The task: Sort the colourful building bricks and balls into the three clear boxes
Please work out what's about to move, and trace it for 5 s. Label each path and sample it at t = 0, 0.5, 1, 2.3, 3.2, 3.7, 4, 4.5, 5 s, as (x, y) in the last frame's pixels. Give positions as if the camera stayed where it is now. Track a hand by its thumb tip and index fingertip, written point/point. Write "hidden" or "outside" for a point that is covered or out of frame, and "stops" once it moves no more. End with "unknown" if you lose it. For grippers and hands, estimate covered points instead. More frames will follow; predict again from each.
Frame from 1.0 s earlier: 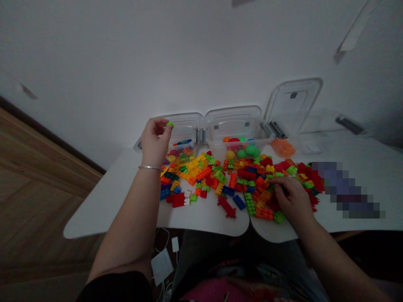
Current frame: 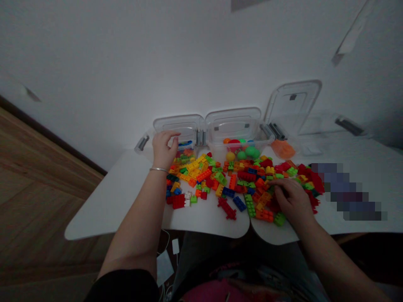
left hand: (177, 138)/(181, 136) (198, 166)/(200, 165) (200, 168)/(200, 163) (201, 172)/(202, 166) (172, 137)/(165, 132) (181, 141)/(178, 140) (182, 137)/(178, 142) (188, 151)/(189, 150) (208, 172)/(207, 167)

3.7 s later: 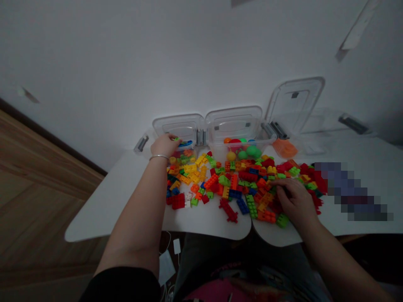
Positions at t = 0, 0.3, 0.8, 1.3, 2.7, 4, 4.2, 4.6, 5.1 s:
long yellow brick: hidden hidden hidden hidden (193, 162) (176, 143) (179, 153) hidden hidden
left hand: (181, 141)/(178, 140) (182, 138)/(178, 142) (188, 151)/(189, 150) (209, 173)/(208, 167) (188, 158)/(185, 148) (174, 140)/(174, 138) (176, 139)/(176, 142) (188, 147)/(190, 144) (216, 186)/(219, 177)

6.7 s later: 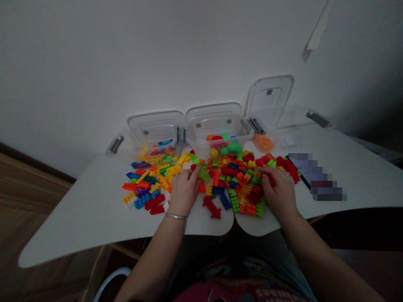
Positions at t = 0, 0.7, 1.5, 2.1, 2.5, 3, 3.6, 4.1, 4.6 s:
small red ball: hidden (190, 130) (203, 149) stops
left hand: (198, 180)/(200, 168) (190, 128)/(189, 122) (202, 137)/(206, 134) (217, 184)/(220, 176) (211, 182)/(212, 176) (218, 190)/(222, 179) (216, 189)/(223, 186) (213, 186)/(219, 183) (212, 186)/(219, 183)
right hand: (263, 175)/(258, 172) (259, 179)/(252, 176) (268, 176)/(266, 167) (279, 175)/(284, 166) unknown

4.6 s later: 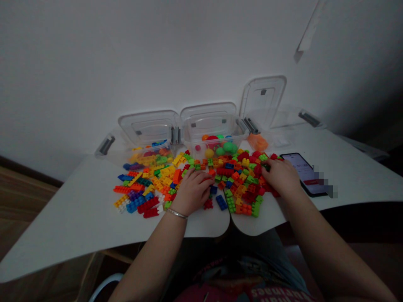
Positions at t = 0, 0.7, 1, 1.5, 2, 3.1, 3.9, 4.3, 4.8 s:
small lime green brick: hidden hidden hidden hidden (261, 157) (239, 167) (137, 128) hidden hidden
left hand: (208, 187)/(215, 184) (211, 187)/(215, 186) (212, 190)/(217, 188) (211, 189)/(216, 187) (211, 188)/(216, 187) (215, 183)/(219, 172) (136, 128)/(129, 121) (153, 137)/(147, 141) (180, 165)/(183, 157)
right hand: (263, 167)/(264, 165) (261, 163)/(263, 166) (263, 164)/(262, 164) (260, 162)/(262, 165) (258, 161)/(262, 162) (240, 168)/(238, 163) (221, 183)/(217, 183) (223, 185)/(220, 184) (285, 168)/(286, 162)

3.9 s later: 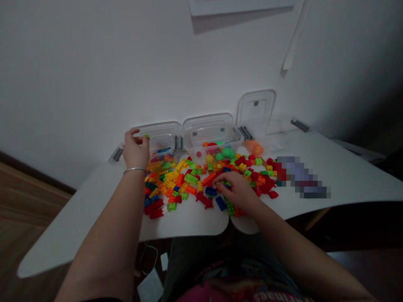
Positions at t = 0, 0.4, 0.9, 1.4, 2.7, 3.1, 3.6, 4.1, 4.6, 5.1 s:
small red brick: hidden hidden hidden hidden hidden hidden (270, 164) (234, 171) (187, 153) (156, 141)
left hand: (146, 137)/(140, 131) (159, 145)/(154, 149) (184, 168)/(186, 161) (208, 186)/(214, 179) (206, 187)/(211, 182) (207, 187)/(211, 183) (207, 186)/(211, 181) (219, 178)/(221, 171) (188, 155)/(182, 152) (157, 141)/(155, 139)
right hand: (220, 184)/(217, 184) (222, 186)/(219, 185) (279, 170)/(280, 164) (274, 171)/(273, 164) (266, 169)/(261, 167) (263, 168)/(261, 170) (264, 165)/(264, 165) (234, 175)/(238, 166) (233, 182)/(230, 180) (242, 183)/(239, 183)

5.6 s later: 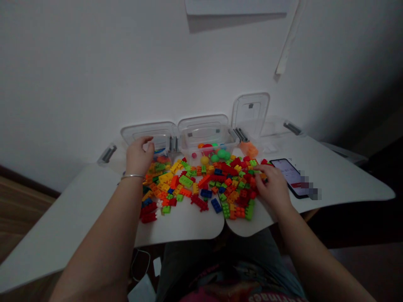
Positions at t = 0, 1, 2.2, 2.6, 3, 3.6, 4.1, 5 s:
tiny green brick: hidden hidden (261, 165) (235, 160) (205, 171) hidden hidden hidden
left hand: (153, 144)/(155, 140) (182, 181)/(186, 176) (184, 182)/(187, 177) (202, 176)/(204, 170) (205, 171)/(203, 169) (151, 144)/(151, 142) (154, 144)/(153, 144) (188, 173)/(192, 168)
right hand: (256, 175)/(253, 171) (271, 168)/(270, 165) (256, 164)/(259, 164) (233, 164)/(232, 159) (211, 177)/(206, 170) (228, 182)/(224, 178) (259, 164)/(255, 161) (256, 164)/(251, 160)

